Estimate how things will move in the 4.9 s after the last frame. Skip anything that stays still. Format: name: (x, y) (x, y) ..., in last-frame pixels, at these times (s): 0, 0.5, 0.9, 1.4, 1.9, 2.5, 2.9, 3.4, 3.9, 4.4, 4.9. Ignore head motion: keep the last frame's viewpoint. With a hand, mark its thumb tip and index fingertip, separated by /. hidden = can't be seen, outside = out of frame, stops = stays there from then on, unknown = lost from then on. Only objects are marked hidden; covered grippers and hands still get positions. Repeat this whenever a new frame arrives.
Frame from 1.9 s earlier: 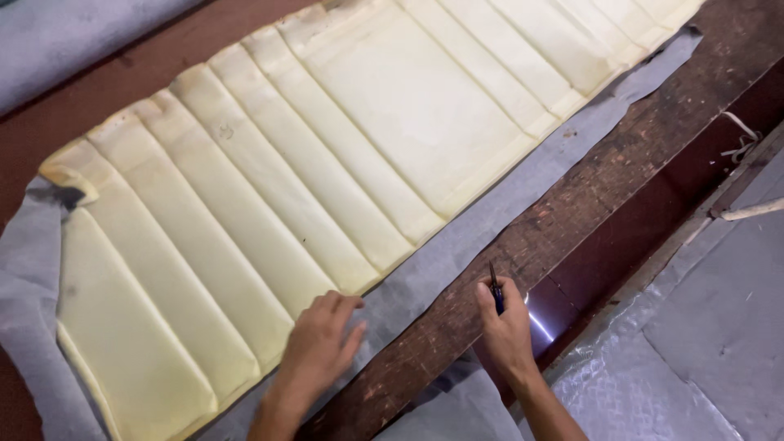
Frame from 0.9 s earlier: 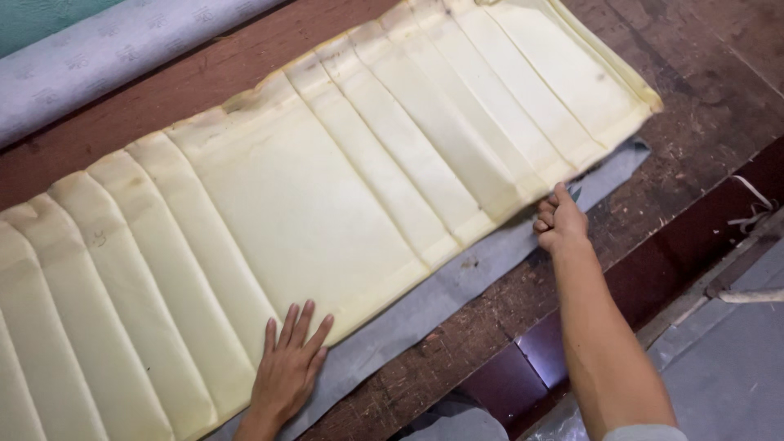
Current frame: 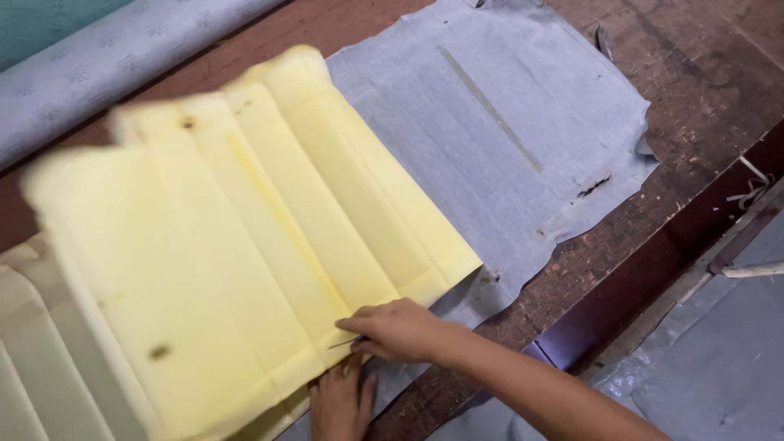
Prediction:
yellow ribbed foam pad: (251, 245) (288, 257) (269, 258) (268, 279) (274, 281) (274, 279) (274, 278) (271, 277) (274, 278) (274, 272) (274, 270)
blue-handled thread snips: (353, 341) (519, 252) (507, 203) (490, 218) (485, 284) (476, 285) (468, 277) (462, 274) (467, 280) stops
left hand: (373, 382)/(360, 351) (480, 330)/(475, 306) (466, 262)/(462, 255) (451, 291)/(450, 272) stops
right hand: (359, 349)/(342, 326) (525, 237)/(497, 235) (495, 208)/(499, 201) (485, 227)/(490, 202) (483, 293)/(483, 265) (478, 295)/(475, 269) (468, 286)/(464, 259) (462, 281)/(458, 257) (471, 288)/(467, 267) (475, 291)/(472, 271) (467, 288)/(471, 270)

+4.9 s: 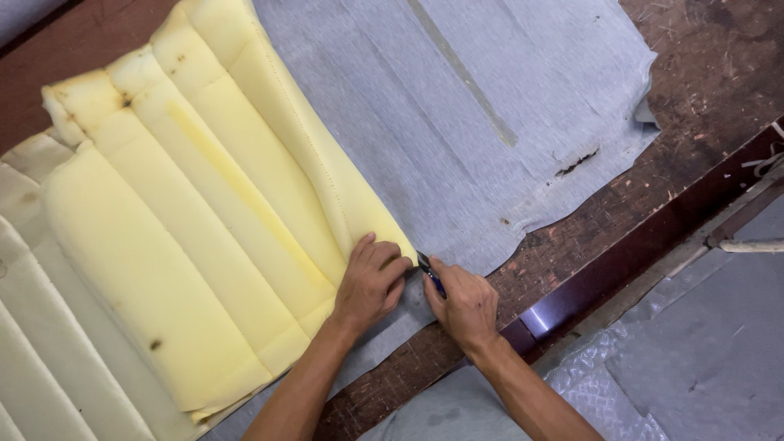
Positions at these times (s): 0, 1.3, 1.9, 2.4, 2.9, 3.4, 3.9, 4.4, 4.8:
yellow ribbed foam pad: (206, 235) (220, 229) stops
blue-handled thread snips: (430, 272) (451, 265) (440, 260) (439, 253) stops
left hand: (401, 275)/(407, 262) (421, 253)/(419, 244) (426, 257)/(424, 246) (426, 261)/(423, 241) (421, 264)/(423, 249) (420, 264)/(422, 250) (418, 263)/(419, 250) (418, 263)/(420, 249) (404, 244)/(401, 238)
right hand: (426, 277)/(433, 257) (457, 281)/(460, 255) (441, 274)/(447, 246) (443, 276)/(447, 243) (436, 274)/(442, 238) (438, 270)/(439, 242) stops

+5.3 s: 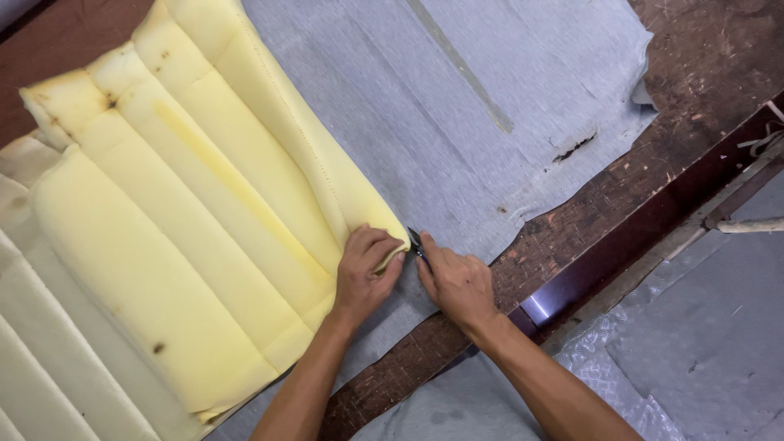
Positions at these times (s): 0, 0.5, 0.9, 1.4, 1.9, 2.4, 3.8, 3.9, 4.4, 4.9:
yellow ribbed foam pad: (198, 233) (203, 232) (200, 233) (198, 233) (196, 235) (197, 233) (206, 228) (208, 228) (215, 228) (218, 219)
blue-handled thread snips: (418, 246) (420, 248) (419, 248) (414, 245) (413, 244) (414, 242) (429, 242) (428, 240) (420, 227) (415, 208)
left hand: (401, 253)/(400, 244) (394, 248)/(391, 241) (402, 257)/(401, 246) (404, 259)/(403, 249) (387, 249)/(385, 241) (393, 252)/(390, 243) (403, 237)/(398, 226) (405, 237)/(400, 227) (414, 243)/(410, 235) (402, 239)/(396, 234)
right hand: (419, 260)/(424, 232) (423, 264)/(427, 238) (419, 261)/(425, 233) (417, 258)/(419, 230) (418, 259)/(419, 234) (417, 256)/(420, 231) (425, 251)/(432, 226) (424, 250)/(430, 225) (417, 237)/(421, 211) (413, 221)/(419, 191)

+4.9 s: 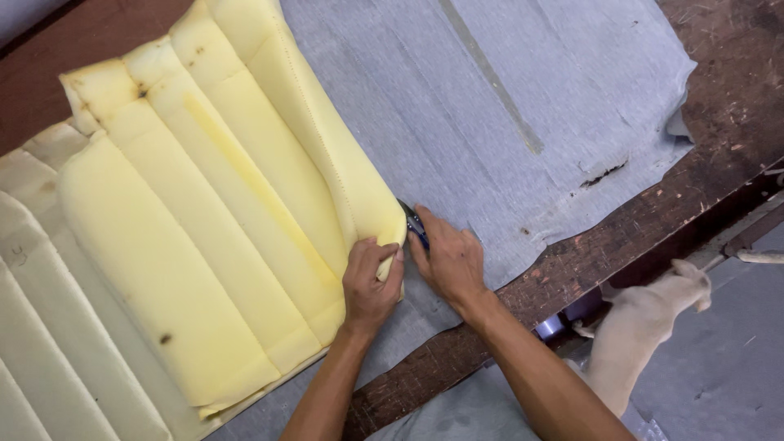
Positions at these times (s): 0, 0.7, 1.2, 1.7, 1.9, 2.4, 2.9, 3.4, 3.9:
yellow ribbed foam pad: (218, 227) (235, 223) (230, 223) (233, 236) (228, 233) (229, 229) (223, 233) stops
blue-handled thread snips: (415, 224) (410, 196) (391, 181) (398, 203) (397, 204) (390, 189) (379, 178) (391, 187) (401, 187)
left hand: (400, 256)/(395, 250) (430, 267)/(426, 262) (437, 262)/(425, 248) (371, 192)/(361, 162) (367, 196)/(360, 166) (369, 198)/(363, 171) (359, 204)/(375, 183) (383, 194)/(360, 196) (361, 194)/(358, 168)
right hand: (412, 238)/(420, 208) (424, 233)/(422, 194) (409, 208)/(403, 175) (405, 223)/(407, 194) (403, 224)/(405, 194) (395, 211)/(398, 182) (383, 193)/(385, 166) (394, 201)/(398, 176) (404, 201)/(406, 181)

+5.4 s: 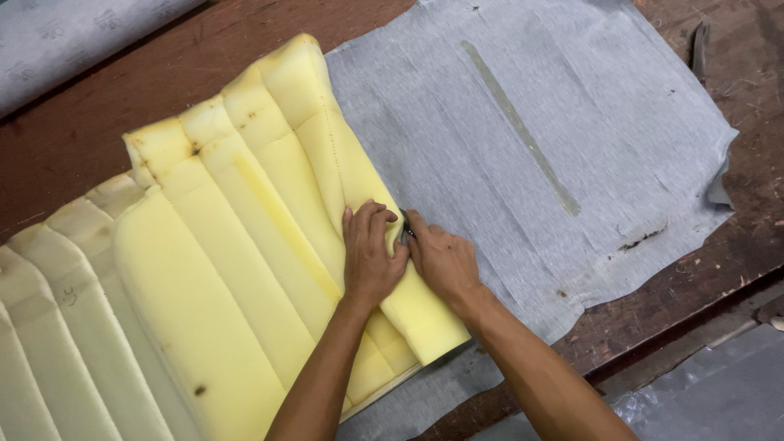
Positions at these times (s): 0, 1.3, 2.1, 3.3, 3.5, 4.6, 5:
blue-handled thread snips: (408, 228) (405, 222) (406, 207) (421, 213) (432, 221) (403, 209) (401, 208)
left hand: (398, 242)/(392, 218) (388, 242)/(389, 220) (387, 242)/(390, 224) (391, 255)/(398, 231) (406, 226)/(394, 220) (387, 215)/(382, 190) (387, 216)/(383, 192)
right hand: (409, 239)/(413, 208) (409, 235)/(411, 209) (410, 223)/(412, 197) (421, 223)/(428, 198) (429, 225)/(439, 199) (410, 225)/(408, 198) (406, 222)/(406, 198)

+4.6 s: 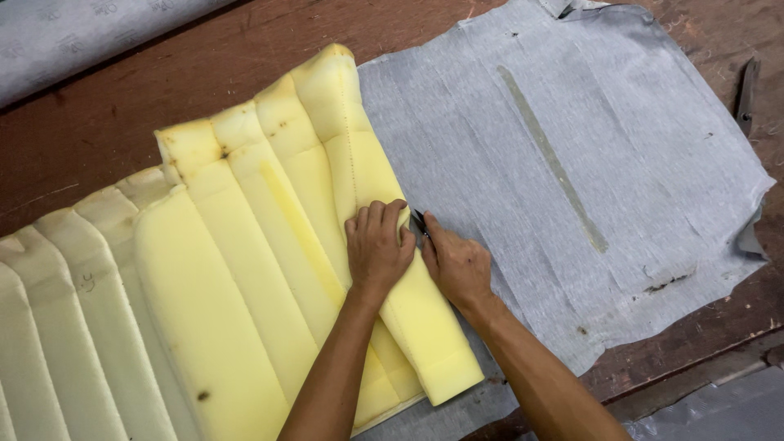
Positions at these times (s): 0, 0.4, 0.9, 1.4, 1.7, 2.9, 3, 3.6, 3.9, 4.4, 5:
blue-handled thread snips: (420, 224) (418, 223) (421, 227) (418, 222) (425, 223) (438, 223) (441, 228) (452, 232) (432, 218) (418, 213) (418, 211)
left hand: (404, 228)/(401, 203) (404, 230)/(402, 205) (401, 231)/(401, 204) (401, 232)/(402, 204) (402, 232)/(401, 205) (399, 238)/(400, 215) (399, 236)/(396, 217) (396, 218)/(399, 201) (403, 213)/(397, 201) (397, 208)/(396, 199) (395, 210)/(394, 200)
right hand: (426, 240)/(427, 214) (423, 236)/(424, 213) (425, 242)/(426, 217) (422, 237)/(423, 212) (427, 238)/(429, 214) (434, 233)/(441, 209) (435, 238)/(443, 212) (445, 240)/(454, 214) (428, 227)/(434, 202) (420, 224)/(421, 198) (419, 220)/(421, 198)

